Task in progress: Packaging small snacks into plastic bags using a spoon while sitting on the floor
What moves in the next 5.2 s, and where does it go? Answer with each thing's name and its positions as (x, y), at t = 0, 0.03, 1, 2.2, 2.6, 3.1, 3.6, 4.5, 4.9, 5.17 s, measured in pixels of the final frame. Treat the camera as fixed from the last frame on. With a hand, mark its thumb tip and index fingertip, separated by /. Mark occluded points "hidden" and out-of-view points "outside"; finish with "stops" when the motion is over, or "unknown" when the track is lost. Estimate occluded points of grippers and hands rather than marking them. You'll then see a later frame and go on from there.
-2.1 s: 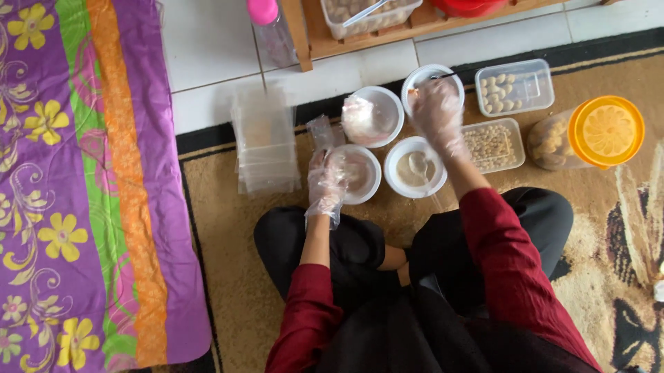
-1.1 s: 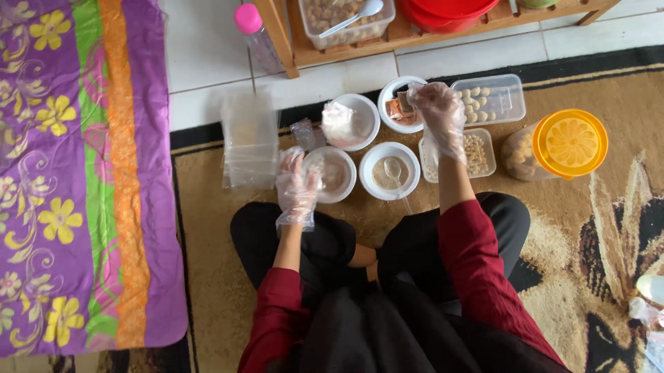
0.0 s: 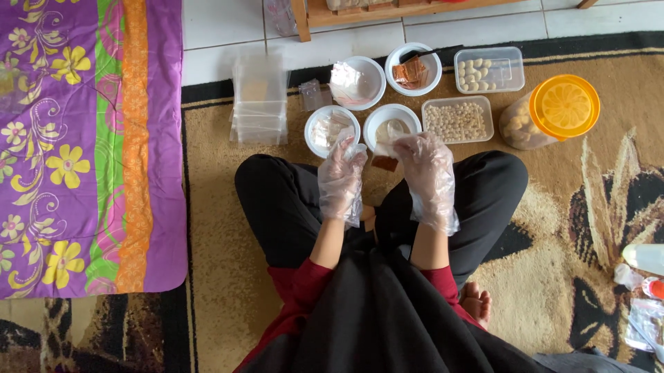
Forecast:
small sachet of red-brown seasoning: (384, 160) (383, 161) (347, 160) (359, 165) (361, 169) (363, 172) (356, 176) (369, 176) (369, 177) (366, 182)
left hand: (363, 157)/(351, 141) (364, 156)/(350, 139) (329, 152)/(338, 152) (362, 163)/(351, 157) (358, 165)/(347, 161) (359, 164)/(343, 154) (347, 163)/(330, 154) (361, 174)/(350, 163) stops
right hand: (394, 146)/(396, 144) (392, 149)/(394, 146) (345, 155)/(343, 153) (357, 150)/(366, 152) (356, 161)/(364, 154) (370, 155)/(377, 143) (360, 175)/(362, 161) (365, 160)/(368, 168) (366, 156)/(367, 165) (362, 171)/(366, 162)

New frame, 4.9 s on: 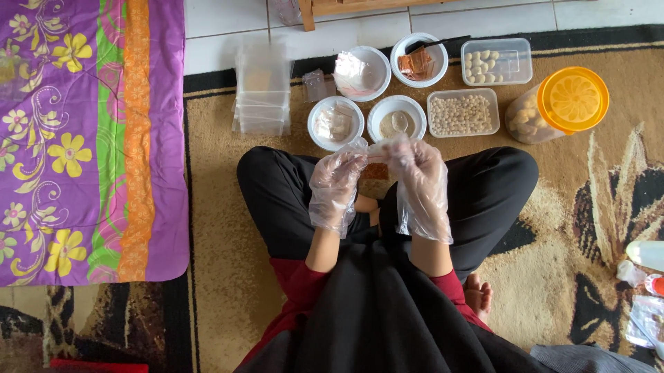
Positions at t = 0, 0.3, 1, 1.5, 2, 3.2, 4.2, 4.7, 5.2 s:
small sachet of red-brown seasoning: (376, 166) (372, 170) (370, 169) (346, 134) (341, 126) (336, 130) stops
small clear plastic bag: hidden hidden hidden hidden hidden (313, 90) (347, 100) (346, 135) (348, 135)
left hand: (367, 161)/(357, 153) (368, 162)/(361, 155) (366, 162)/(366, 158) (333, 131)/(336, 129) (333, 109)/(325, 110) (310, 85)/(307, 78) (336, 106)/(332, 103) (364, 163)/(352, 112) (370, 156)/(356, 110)
right hand: (375, 142)/(375, 152) (370, 158)/(374, 149) (378, 167)/(378, 161) (353, 123)/(355, 124) (349, 121)/(358, 120) (365, 95)/(368, 96) (359, 110)/(373, 94) (355, 142)/(353, 131) (359, 147)/(344, 141)

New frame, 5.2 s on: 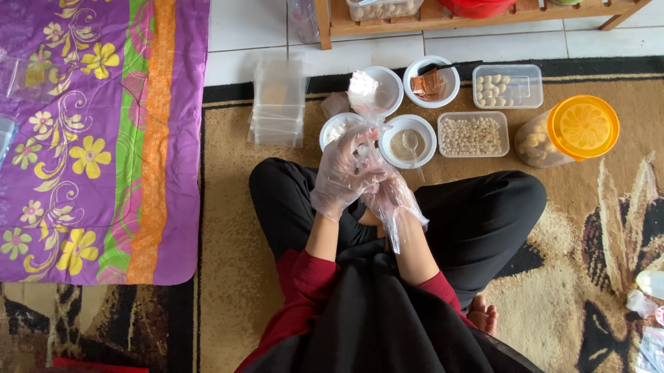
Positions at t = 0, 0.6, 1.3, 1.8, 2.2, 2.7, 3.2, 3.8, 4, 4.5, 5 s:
small clear plastic bag: (365, 151) (331, 125) (321, 107) (329, 115) (367, 172) (391, 193) (390, 209) (390, 250) (390, 264) (393, 247) (403, 206)
pale blue plastic spoon: (370, 2) (370, 2) outside (356, 14) (391, 149) (409, 207) (413, 230) (409, 369) outside (414, 362) (436, 249)
left hand: (387, 174)/(375, 129) (349, 140)/(341, 109) (326, 115)/(323, 96) (343, 130)/(345, 100) (347, 190)/(380, 165) (378, 191)/(406, 175) (369, 207)/(405, 182) (372, 265)/(401, 226) (361, 282)/(405, 238) (375, 264)/(412, 224) (383, 214)/(421, 192)
right hand: (374, 163)/(359, 156) (386, 104)/(386, 101) outside (417, 13)/(409, 17) (390, 125)/(387, 130) (399, 157)/(395, 163) (418, 156)/(413, 149) (430, 265)/(414, 242) (434, 275)/(418, 250) (427, 254)/(418, 239) (425, 190)/(417, 173)

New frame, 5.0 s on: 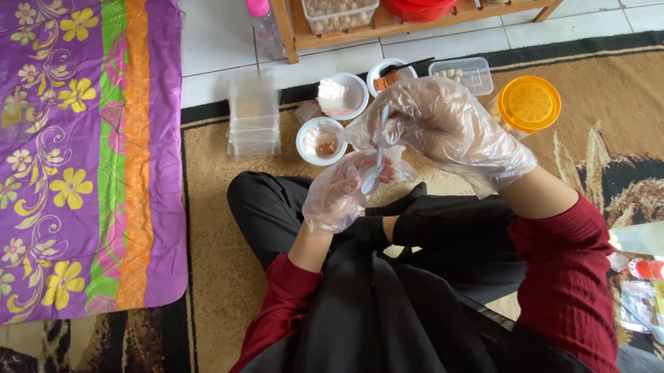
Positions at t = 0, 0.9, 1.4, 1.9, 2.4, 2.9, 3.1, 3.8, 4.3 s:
small clear plastic bag: (373, 174) (390, 115) (374, 120) (365, 140) (362, 144) (375, 143) (376, 142) (402, 131) (408, 129)
pale blue plastic spoon: (379, 153) (404, 65) (500, 70) (458, 124) (475, 107) (561, 96) (552, 113) (459, 120) (450, 129)
clear rectangular container lid: (429, 106) (429, 106) (429, 106) (431, 122) (440, 96) (526, 79) (519, 93) stops
left hand: (356, 181)/(389, 161) (374, 126)/(397, 110) (363, 136)/(373, 120) (358, 147)/(365, 135) (356, 153)/(363, 140) (369, 151)/(376, 139) (368, 149)/(376, 139) (412, 142)/(404, 119) (415, 139)/(411, 125)
right hand: (379, 135)/(372, 125) (421, 24)/(407, 50) (443, 50)/(460, 77) (417, 146)/(422, 146) (429, 119)/(434, 115) (500, 107)/(506, 96) (490, 117)/(498, 116) (469, 114)/(469, 113) (472, 124)/(468, 128)

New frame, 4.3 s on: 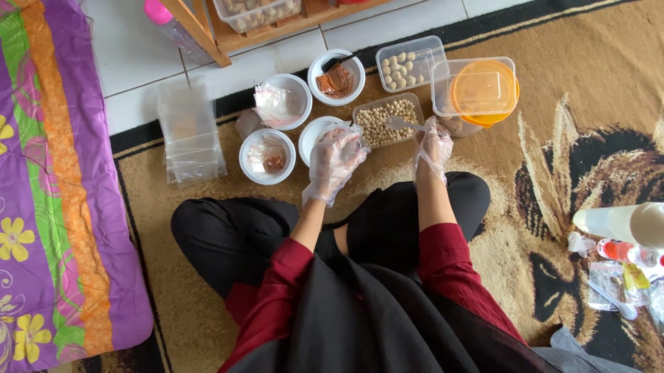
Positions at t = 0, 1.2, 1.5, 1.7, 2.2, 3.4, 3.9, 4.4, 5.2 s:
small clear plastic bag: (355, 143) (366, 122) (358, 121) (360, 121) (363, 123) (366, 120) (360, 123) (359, 122) (364, 119)
pale blue plastic spoon: (409, 125) (412, 124) (404, 124) (403, 125) (402, 124) (398, 121) (396, 124) (393, 122) (398, 118)
left hand: (364, 154)/(358, 138) (374, 125)/(367, 118) (367, 125)/(358, 109) (369, 122)/(360, 108) (371, 128)/(365, 111) (366, 114)/(364, 107) (365, 124)/(359, 109) (364, 121)/(360, 109) (371, 123)/(368, 118)
right hand: (431, 118)/(428, 123) (427, 119)/(426, 119) (422, 120)/(422, 121) (422, 120)/(421, 123) (423, 120)/(422, 123) (412, 122)/(415, 118) (414, 124)/(416, 123) (412, 122)/(414, 122) (419, 115)/(419, 118)

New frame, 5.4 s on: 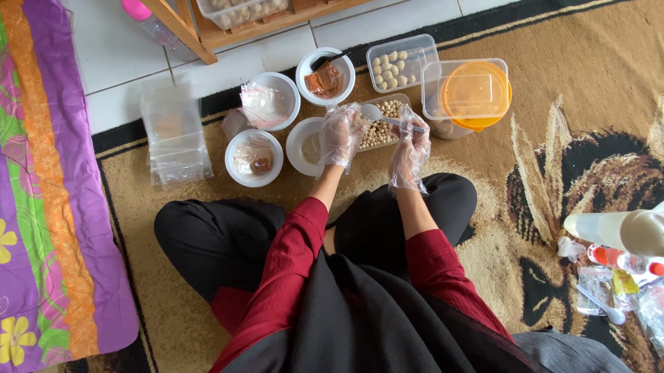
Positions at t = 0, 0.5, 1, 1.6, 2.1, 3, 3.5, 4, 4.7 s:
small clear plastic bag: (356, 120) (353, 122) (354, 122) (355, 122) (352, 122) (338, 118) (346, 119) (359, 123) (364, 126)
pale blue plastic spoon: (389, 119) (395, 124) (394, 125) (395, 121) (384, 121) (379, 136) (410, 129) (411, 128) (402, 120)
left hand: (365, 125)/(359, 122) (358, 125)/(353, 112) (358, 125)/(353, 110) (361, 127)/(356, 112) (361, 123)/(354, 122) (342, 113)/(337, 112) (351, 120)/(343, 109) (365, 127)/(360, 116) (371, 132)/(364, 119)
right hand: (407, 118)/(409, 119) (408, 119)/(407, 121) (412, 119)/(412, 122) (416, 116)/(414, 121) (402, 117)/(402, 118) (393, 132)/(393, 127) (421, 126)/(422, 124) (431, 128)/(431, 130) (415, 127)/(420, 120)

